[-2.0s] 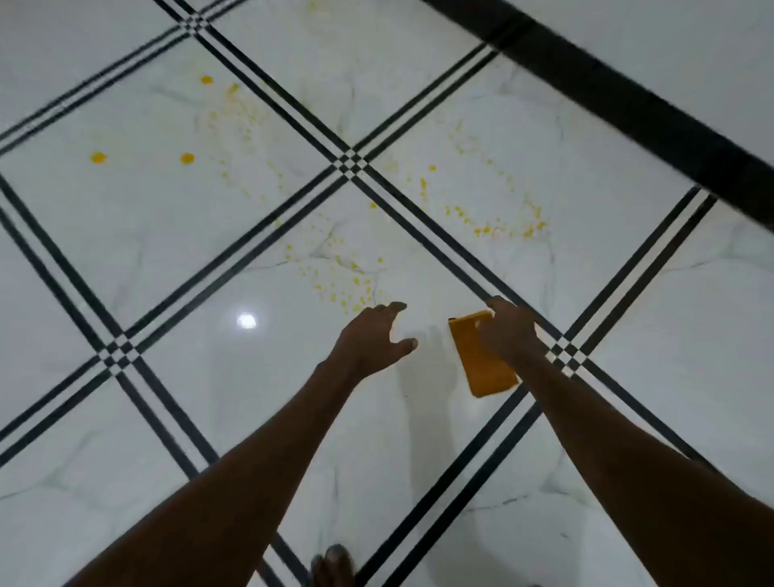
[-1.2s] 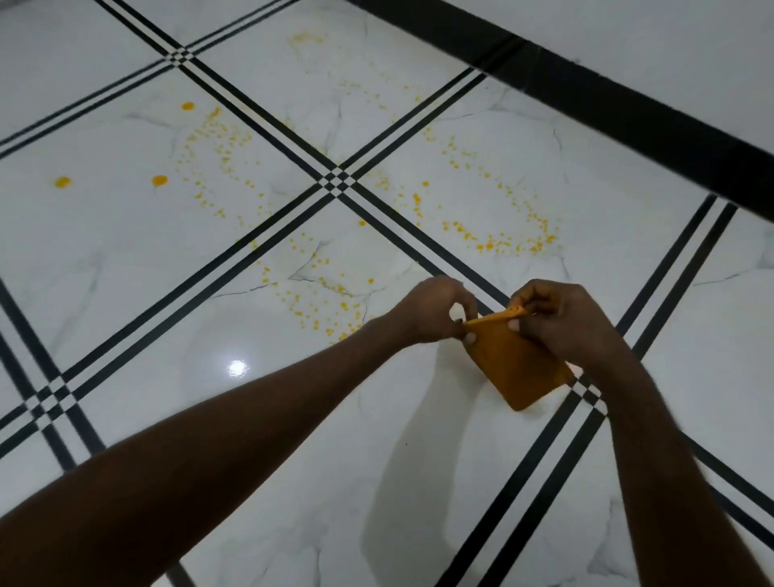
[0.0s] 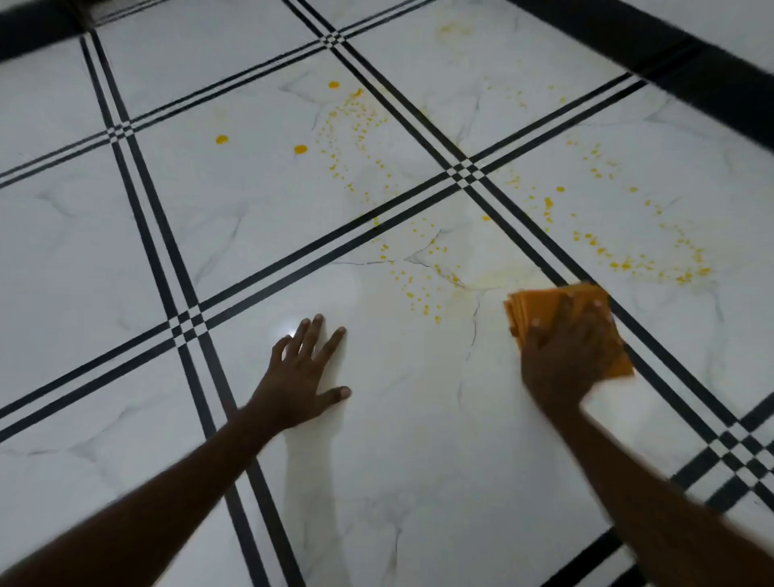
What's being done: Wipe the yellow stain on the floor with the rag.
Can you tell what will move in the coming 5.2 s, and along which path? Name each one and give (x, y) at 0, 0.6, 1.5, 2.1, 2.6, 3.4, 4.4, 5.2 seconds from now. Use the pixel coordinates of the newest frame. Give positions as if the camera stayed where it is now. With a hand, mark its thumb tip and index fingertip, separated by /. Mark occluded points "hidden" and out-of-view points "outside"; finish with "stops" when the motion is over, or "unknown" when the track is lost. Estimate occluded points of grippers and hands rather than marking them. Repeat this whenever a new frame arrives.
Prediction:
folded orange rag: (568, 333) (468, 378) (434, 273) (365, 222) (440, 239) (483, 311) (447, 206) (512, 299)
left hand: (350, 386)/(336, 325) (323, 370)/(297, 326) (316, 319)/(291, 284) (317, 321)/(292, 283) (314, 326)/(291, 288) (399, 256)/(376, 220) (406, 264)/(379, 220) (406, 266)/(377, 219)
right hand: (539, 326)/(572, 301) (431, 376)/(466, 337) (407, 262)/(439, 238) (350, 218)/(360, 194) (426, 241)/(440, 214) (454, 318)/(474, 279) (429, 217)/(431, 186) (509, 281)/(534, 268)

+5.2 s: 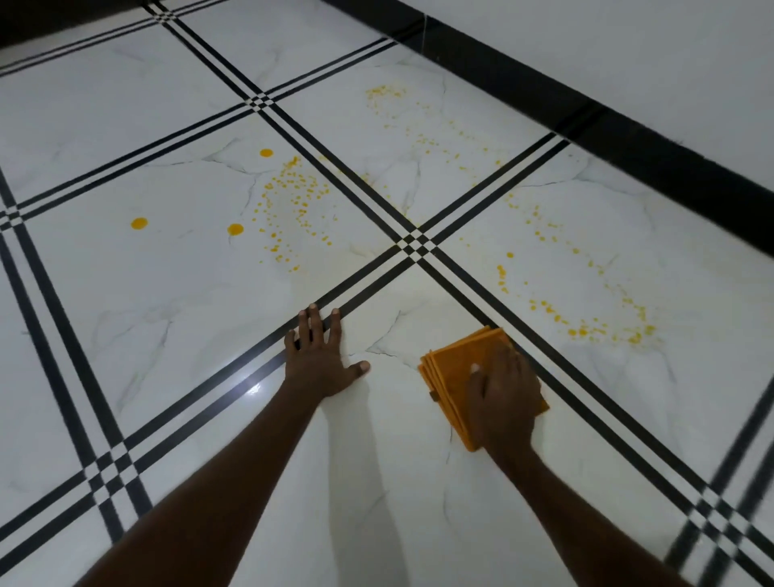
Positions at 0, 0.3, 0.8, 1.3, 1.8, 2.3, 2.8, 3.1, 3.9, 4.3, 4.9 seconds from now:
folded orange rag: (484, 387) (473, 387) (545, 347) (653, 410) (653, 325) (630, 366) (524, 225) (581, 228) (494, 224) (537, 318) (438, 290)
left hand: (369, 360)/(331, 308) (402, 337)/(389, 297) (425, 327)/(410, 291) (471, 334)/(449, 294) (469, 333)/(452, 290) (455, 291)/(434, 258) (459, 288)/(438, 250) (458, 288)/(438, 249) (457, 287)/(436, 249) (456, 287)/(435, 254) (399, 350)/(351, 288)
right hand: (478, 370)/(500, 349) (490, 377)/(505, 370) (512, 351)/(515, 342) (621, 387)/(667, 379) (620, 308)/(668, 304) (598, 343)/(647, 340) (506, 229)/(523, 204) (557, 221)/(578, 208) (473, 228)/(488, 202) (508, 316)/(533, 288) (419, 299)/(420, 263)

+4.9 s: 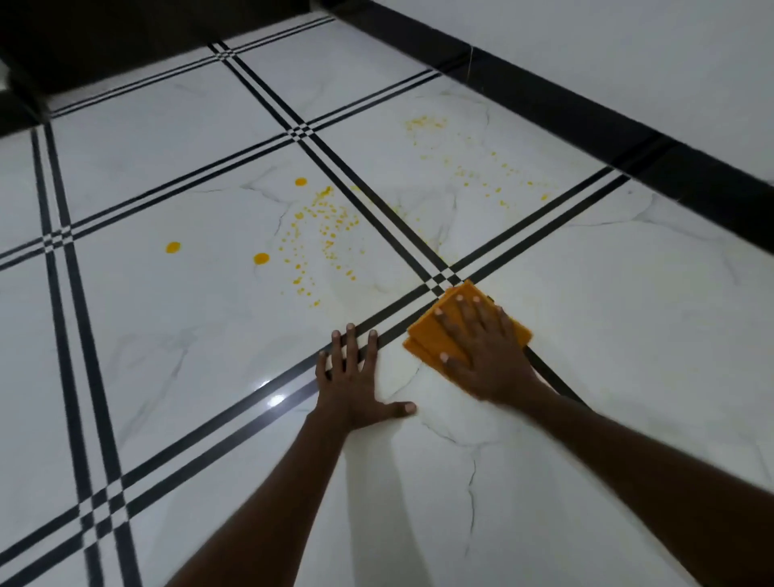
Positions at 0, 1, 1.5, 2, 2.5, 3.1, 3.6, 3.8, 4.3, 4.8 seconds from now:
folded orange rag: (467, 339) (439, 365) (430, 348) (408, 116) outside (229, 6) (294, 184) (297, 226) (279, 222) (306, 301)
left hand: (418, 405)/(371, 329) (341, 384)/(346, 350) (366, 367)/(359, 336) (392, 49)/(368, 90) outside (173, 30)/(216, 104) (254, 172)/(256, 187) (257, 209)/(253, 205) (239, 193)/(238, 189) (256, 334)/(269, 330)
right hand: (444, 349)/(448, 307) (425, 350)/(436, 328) (433, 331)/(434, 311) (458, 0)/outside outside outside (309, 149)/(313, 152) (313, 204)/(324, 191) (310, 189)/(309, 184) (337, 344)/(335, 338)

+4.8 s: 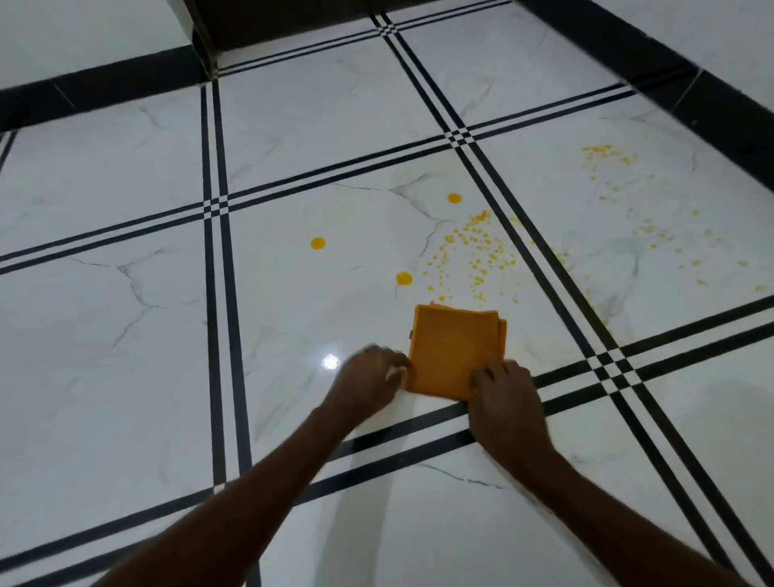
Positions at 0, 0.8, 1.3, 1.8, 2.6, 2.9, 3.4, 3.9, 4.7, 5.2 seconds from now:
folded orange rag: (456, 351) (455, 296) (488, 343) (492, 344) (488, 364) (482, 337) (476, 340) (459, 347) (437, 354) (405, 331)
left hand: (398, 373)/(409, 369) (343, 343)/(321, 307) (344, 337)/(320, 305) (378, 358)/(354, 327) (380, 347)/(353, 326) (379, 349)/(355, 328) (377, 348)/(352, 328) (382, 347)/(356, 322) (345, 340)/(326, 310) (329, 316)/(304, 292)
right hand: (480, 409)/(481, 404) (434, 315)/(439, 278) (454, 349)/(485, 315) (452, 358)/(477, 319) (458, 357)/(502, 328) (463, 341)/(478, 297) (450, 346)/(468, 300) (433, 354)/(454, 310) (413, 357)/(448, 322) (385, 339)/(398, 295)

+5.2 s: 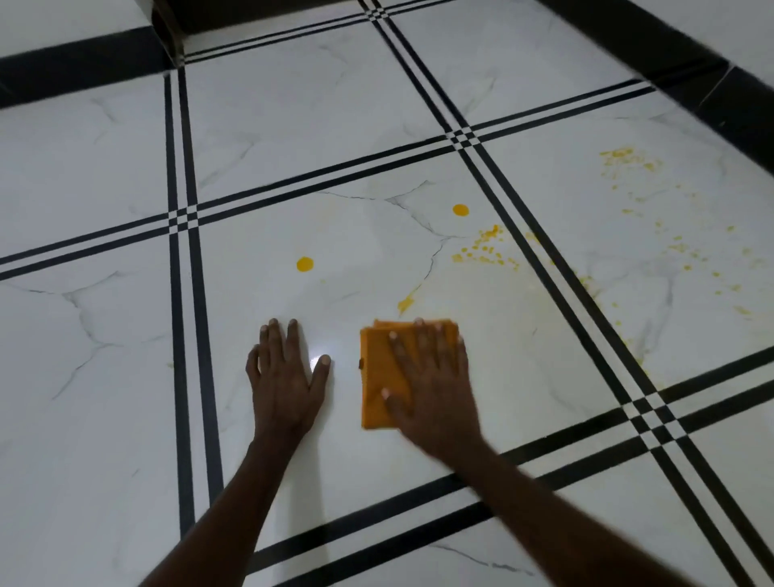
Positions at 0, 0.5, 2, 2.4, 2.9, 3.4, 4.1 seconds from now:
folded orange rag: (411, 374) (403, 378) (328, 246) (326, 279) (301, 294) (358, 309) (314, 286)
left hand: (321, 357)/(290, 326) (273, 350)/(239, 320) (260, 348)/(222, 314) stops
right hand: (388, 384)/(401, 330) (374, 388)/(387, 339) (308, 257)/(316, 222) (311, 291)/(312, 252) (281, 305)/(287, 263) (340, 324)/(354, 280) (292, 300)/(304, 258)

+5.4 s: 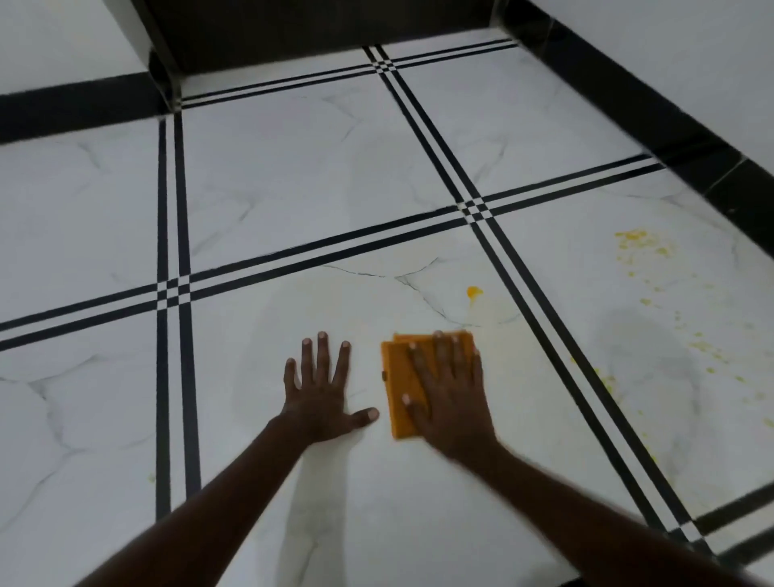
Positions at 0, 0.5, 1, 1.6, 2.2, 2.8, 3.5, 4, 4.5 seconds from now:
folded orange rag: (431, 385) (418, 355) (402, 317) (473, 355) (533, 342) (527, 407) (504, 416) (603, 361) (731, 549)
left hand: (378, 409)/(341, 341) (385, 420)/(341, 340) (382, 418)/(340, 340) (383, 417)/(339, 341) (386, 420)/(342, 339) (389, 419)/(341, 338) (391, 425)/(373, 358) (456, 420)/(446, 352) (529, 426)/(496, 354)
right hand: (408, 393)/(420, 342) (389, 365)/(408, 319) (374, 327)/(391, 285) (464, 379)/(460, 325) (512, 344)/(534, 309) (500, 410)/(529, 368) (533, 430)/(546, 433) (565, 378)/(588, 388) (663, 502)/(692, 460)

